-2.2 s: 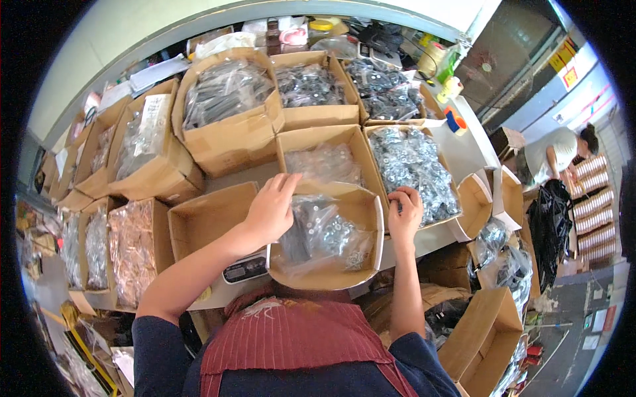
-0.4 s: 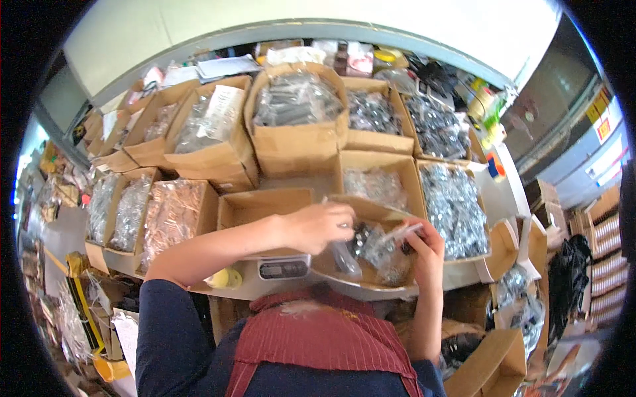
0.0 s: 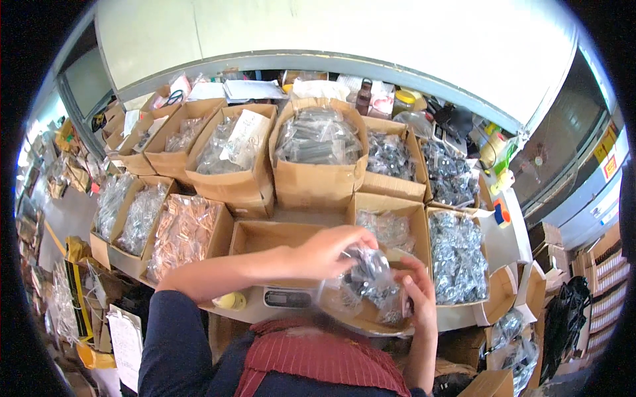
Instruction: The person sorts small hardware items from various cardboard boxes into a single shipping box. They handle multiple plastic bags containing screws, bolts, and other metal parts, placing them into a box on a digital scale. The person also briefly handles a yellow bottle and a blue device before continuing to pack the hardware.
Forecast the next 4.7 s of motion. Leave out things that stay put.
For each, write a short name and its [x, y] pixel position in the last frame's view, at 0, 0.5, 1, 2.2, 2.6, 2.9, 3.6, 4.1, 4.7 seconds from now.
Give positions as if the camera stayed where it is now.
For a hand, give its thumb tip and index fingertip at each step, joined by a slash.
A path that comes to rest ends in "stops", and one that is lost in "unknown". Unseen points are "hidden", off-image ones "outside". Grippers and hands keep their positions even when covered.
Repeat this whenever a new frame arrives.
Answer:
shallow cardboard tray with white edges: [368, 293] [375, 279] [369, 294] [369, 286] stops
bag of long dark rods: [366, 270] [398, 296] [389, 268] [333, 135] [332, 145] stops
small bag of dark fittings: hidden hidden hidden hidden hidden [395, 290] [384, 268] [373, 254] hidden
left hand: [357, 263]/[375, 249] [391, 291]/[394, 300] [365, 260]/[380, 238] [334, 169]/[342, 176] [389, 278]/[384, 267] [402, 305]/[404, 284] [381, 264]/[392, 264] [374, 249]/[380, 250] [374, 247]/[380, 246]
right hand: [406, 278]/[405, 262] [424, 276]/[394, 275] [409, 280]/[407, 263] [421, 271]/[410, 261] [422, 264]/[397, 259] [428, 265]/[403, 255] [401, 280]/[401, 263] [410, 274]/[408, 263] [404, 276]/[401, 264]

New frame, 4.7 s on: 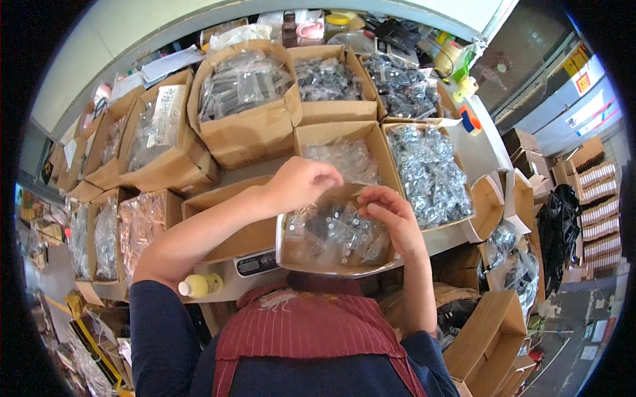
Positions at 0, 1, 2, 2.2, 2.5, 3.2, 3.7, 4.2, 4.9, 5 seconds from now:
shallow cardboard tray with white edges: [336, 230] [338, 225] [344, 222] [344, 223] [346, 221] [341, 223] stops
bag of wooden dowels: [298, 223] [298, 184] [140, 257] [138, 255] [139, 261] hidden hidden hidden hidden hidden
tiny clear bag of metal pieces: hidden hidden hidden hidden [121, 250] [175, 226] [312, 155] hidden hidden hidden
bag of black plates with white dots: [336, 216] [339, 213] [347, 208] [347, 208] [348, 205] [333, 218] [318, 224] [325, 200] [269, 204] [290, 199]
left hand: [328, 183]/[335, 180] [294, 184]/[287, 183] [133, 248]/[140, 247] [121, 247]/[129, 242] [106, 250]/[116, 237] [168, 232]/[172, 226] [310, 153]/[315, 142] [319, 216]/[310, 200] [278, 194]/[274, 198] [303, 185]/[296, 186]
right hand: [371, 208]/[364, 195] [345, 220]/[349, 201] [352, 215]/[348, 204] [352, 215]/[349, 202] [355, 214]/[352, 199] [347, 228]/[348, 215] [342, 234]/[339, 219] [350, 230]/[340, 207] [340, 221]/[336, 207] [339, 222]/[336, 209]

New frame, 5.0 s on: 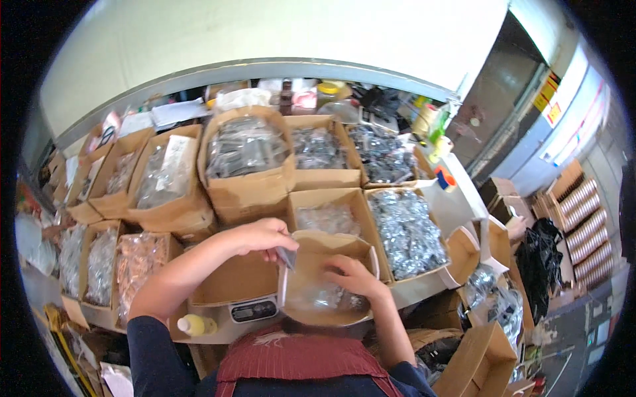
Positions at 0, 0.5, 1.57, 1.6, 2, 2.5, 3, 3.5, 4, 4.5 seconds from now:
bag of black plates with white dots: [285, 255] [411, 191] hidden hidden hidden hidden hidden hidden hidden hidden
small bag of dark metal hardware: [343, 288] [332, 282] [409, 138] [405, 137] hidden hidden hidden hidden hidden hidden
clear bag of silver bolts: hidden hidden hidden hidden hidden [344, 285] [352, 275] [331, 265] [248, 203] hidden
left hand: [297, 243]/[290, 244] [352, 205]/[354, 191] [289, 278]/[281, 241] [291, 277]/[284, 239] [289, 281]/[292, 249] [331, 300]/[327, 271] [324, 289]/[319, 281] [324, 281]/[326, 267] [229, 216]/[237, 209] [269, 248]/[277, 246]
right hand: [326, 276]/[323, 265] [324, 279]/[326, 256] [415, 147]/[417, 148] [407, 148]/[409, 147] [375, 184]/[375, 175] [367, 294]/[349, 262] [368, 265]/[362, 259] [347, 258]/[335, 251] [354, 280]/[341, 273] [353, 283]/[344, 266]

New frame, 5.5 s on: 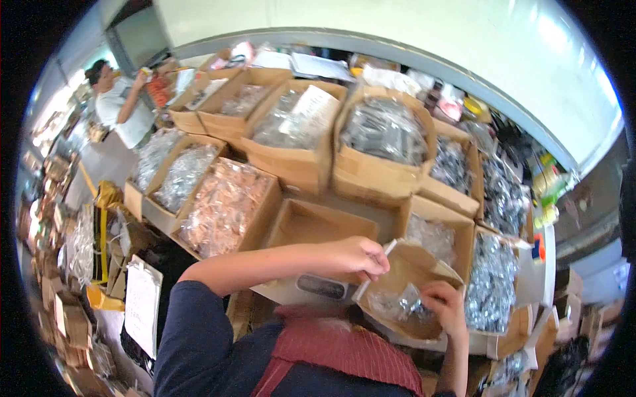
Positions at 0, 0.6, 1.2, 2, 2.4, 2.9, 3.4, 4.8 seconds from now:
small clear bag of silver fittings: [407, 301] [410, 284] [368, 236] hidden hidden hidden hidden hidden
bag of bluish metal fittings: hidden [424, 305] [421, 300] [423, 299] [415, 300] [427, 290] [399, 287] hidden
bag of short silver screws: hidden hidden hidden hidden hidden [412, 298] hidden [422, 289]
left hand: [381, 270]/[385, 270] [397, 290]/[402, 275] [361, 236]/[364, 235] [274, 110]/[286, 106] [363, 236]/[372, 227] [371, 274]/[379, 264] [397, 292]/[398, 281] [399, 292]/[399, 286]
right hand: [425, 299]/[425, 294] [434, 285]/[429, 280] [440, 288]/[433, 285] [439, 283]/[439, 271] [415, 318]/[426, 276] [425, 301]/[431, 270] [410, 307]/[425, 263] [427, 298]/[432, 289]

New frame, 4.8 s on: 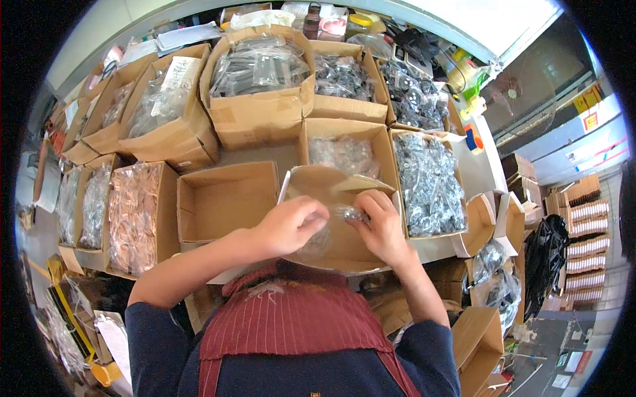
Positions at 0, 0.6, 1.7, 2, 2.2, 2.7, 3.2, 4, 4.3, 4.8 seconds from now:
shallow cardboard tray with white edges: [338, 218] [334, 224] [306, 231] [306, 231] [306, 231] [331, 222] [335, 218] stops
bag of short silver screws: [349, 213] [302, 194] hidden hidden hidden hidden hidden hidden hidden hidden
clear bag of thin screws: [314, 241] [314, 241] [325, 213] [298, 201] [278, 208] [104, 175] hidden hidden hidden hidden
cardboard tray with white flaps: hidden hidden hidden hidden hidden hidden hidden [463, 115] [455, 121] [452, 128]
left hand: [324, 225]/[323, 218] [286, 197]/[299, 177] [144, 186]/[156, 178] [244, 208]/[251, 185] [273, 229]/[282, 203] [104, 186]/[110, 178] [120, 195]/[128, 186] [113, 215]/[117, 188] [105, 224]/[101, 205] [99, 251]/[96, 234]
right hand: [360, 222]/[359, 210] [354, 216]/[346, 194] [338, 211]/[330, 190] [328, 204]/[320, 168] [314, 206]/[305, 170] [382, 189]/[376, 175] [377, 222]/[369, 207] [435, 168]/[434, 161] [450, 146]/[453, 142] [437, 149]/[441, 139]

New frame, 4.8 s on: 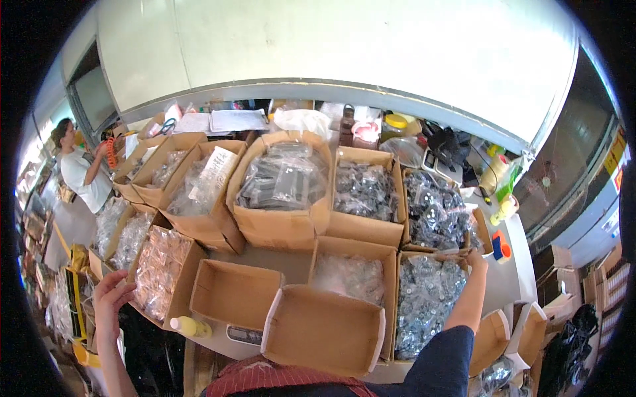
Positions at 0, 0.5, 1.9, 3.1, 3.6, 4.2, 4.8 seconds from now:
cardboard tray with white flaps: [479, 236] [482, 268] [287, 308] [309, 317] [313, 322] stops
bag of wooden dowels: hidden hidden [216, 315] [216, 315] [284, 318] [228, 315] [182, 292]
zip bag of black parts: hidden hidden [257, 326] [257, 326] [268, 330] [281, 334] [347, 299]
left hand: [122, 287]/[123, 274] [131, 283]/[134, 272] [235, 347]/[255, 324] [260, 343]/[260, 306] [273, 344]/[264, 301] [234, 323]/[229, 313] [177, 297]/[185, 269]
right hand: [462, 259]/[468, 248] [471, 293]/[478, 294] [371, 340]/[372, 332] [363, 329]/[367, 299] [307, 325]/[316, 291] [312, 320]/[306, 303] [378, 280]/[378, 281]

